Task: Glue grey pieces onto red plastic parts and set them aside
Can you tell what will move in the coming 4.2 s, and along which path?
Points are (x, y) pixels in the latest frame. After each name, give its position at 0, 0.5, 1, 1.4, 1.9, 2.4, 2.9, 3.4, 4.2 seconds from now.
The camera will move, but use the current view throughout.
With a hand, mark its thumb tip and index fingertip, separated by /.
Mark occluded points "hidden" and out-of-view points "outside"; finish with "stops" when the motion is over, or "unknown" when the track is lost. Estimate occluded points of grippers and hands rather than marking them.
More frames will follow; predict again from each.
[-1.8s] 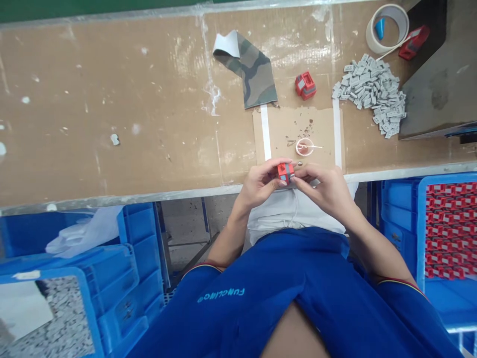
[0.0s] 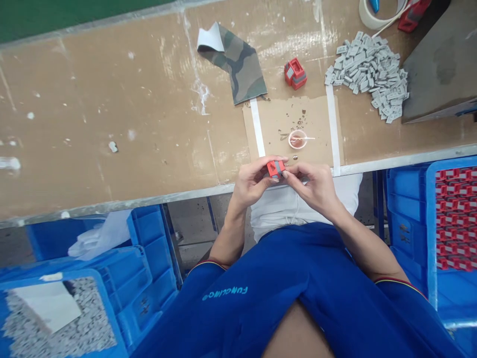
red plastic toy cab: (276, 168) (278, 168) (279, 172) (280, 170) (278, 176) (304, 179) (304, 182) (307, 187) (342, 199)
left hand: (281, 182)/(284, 160) (281, 183)/(286, 162) (283, 186)/(288, 163) (282, 186)/(287, 165) (275, 189)/(277, 165) (292, 189)/(301, 185) (296, 191)/(300, 187) (304, 204)/(302, 173) (327, 209)/(361, 179)
right hand: (284, 174)/(283, 180) (286, 176)/(284, 182) (287, 179)/(287, 186) (286, 179)/(289, 184) (277, 193)/(283, 167) (302, 192)/(301, 166) (299, 192)/(298, 171) (306, 202)/(315, 180) (357, 209)/(357, 218)

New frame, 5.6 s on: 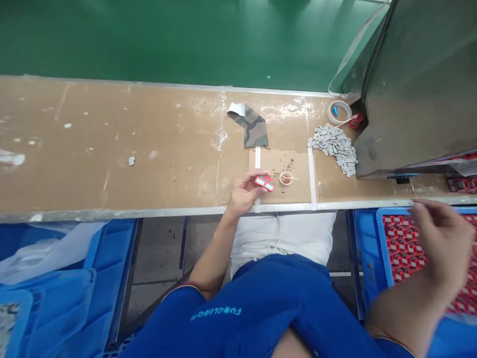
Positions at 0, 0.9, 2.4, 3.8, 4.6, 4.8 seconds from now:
red plastic toy cab: (264, 183) (265, 194) (265, 194) (264, 193) (265, 201) (265, 202)
left hand: (268, 190)/(267, 174) (270, 200)/(270, 187) (272, 202)/(268, 190) (270, 201)/(268, 189) (267, 205)/(271, 191) (268, 206)/(271, 192)

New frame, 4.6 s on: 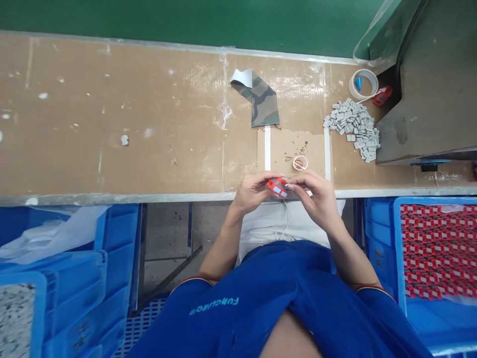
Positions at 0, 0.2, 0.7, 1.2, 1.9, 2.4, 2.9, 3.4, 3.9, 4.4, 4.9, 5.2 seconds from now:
right hand: (289, 186)/(285, 187) (288, 184)/(284, 186) (289, 190)/(280, 189) (290, 192)/(286, 191) (290, 192)/(286, 192) (286, 189)/(282, 192) (286, 192)/(285, 197) (283, 189)/(281, 195) (281, 190)/(280, 194) (279, 188)/(283, 195) (279, 188)/(286, 196) (284, 202)/(286, 187)

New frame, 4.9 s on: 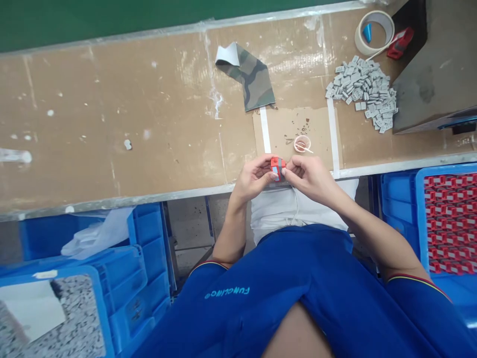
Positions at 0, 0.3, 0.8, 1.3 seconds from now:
red plastic toy cab: (278, 167) (275, 173) (427, 215) outside
left hand: (279, 176)/(282, 162) (276, 184)/(277, 161) (409, 230)/(413, 200) (447, 186)/(428, 179)
right hand: (282, 173)/(290, 181) (286, 188)/(287, 170) (414, 222)/(452, 189) outside

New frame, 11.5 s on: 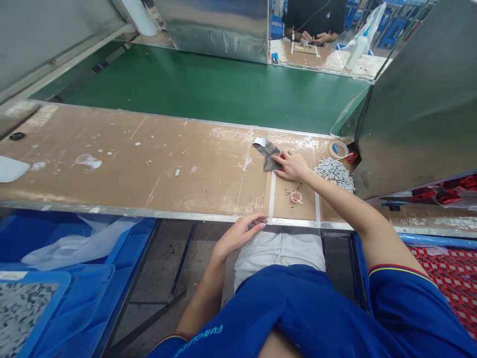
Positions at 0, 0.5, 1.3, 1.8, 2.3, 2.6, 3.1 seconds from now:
red plastic toy cab: hidden hidden (301, 149) (294, 222) (286, 211) stops
left hand: (266, 224)/(270, 219) (267, 220)/(269, 216) (265, 215)/(267, 214) (291, 223)/(304, 210) (290, 216)/(291, 208) (287, 216)/(287, 210) (286, 215)/(286, 208)
right hand: (274, 171)/(272, 157) (280, 151)/(281, 149) (303, 141)/(294, 150) (303, 205)/(290, 195) (299, 202)/(298, 197) (302, 192)/(299, 194) (309, 193)/(311, 198)

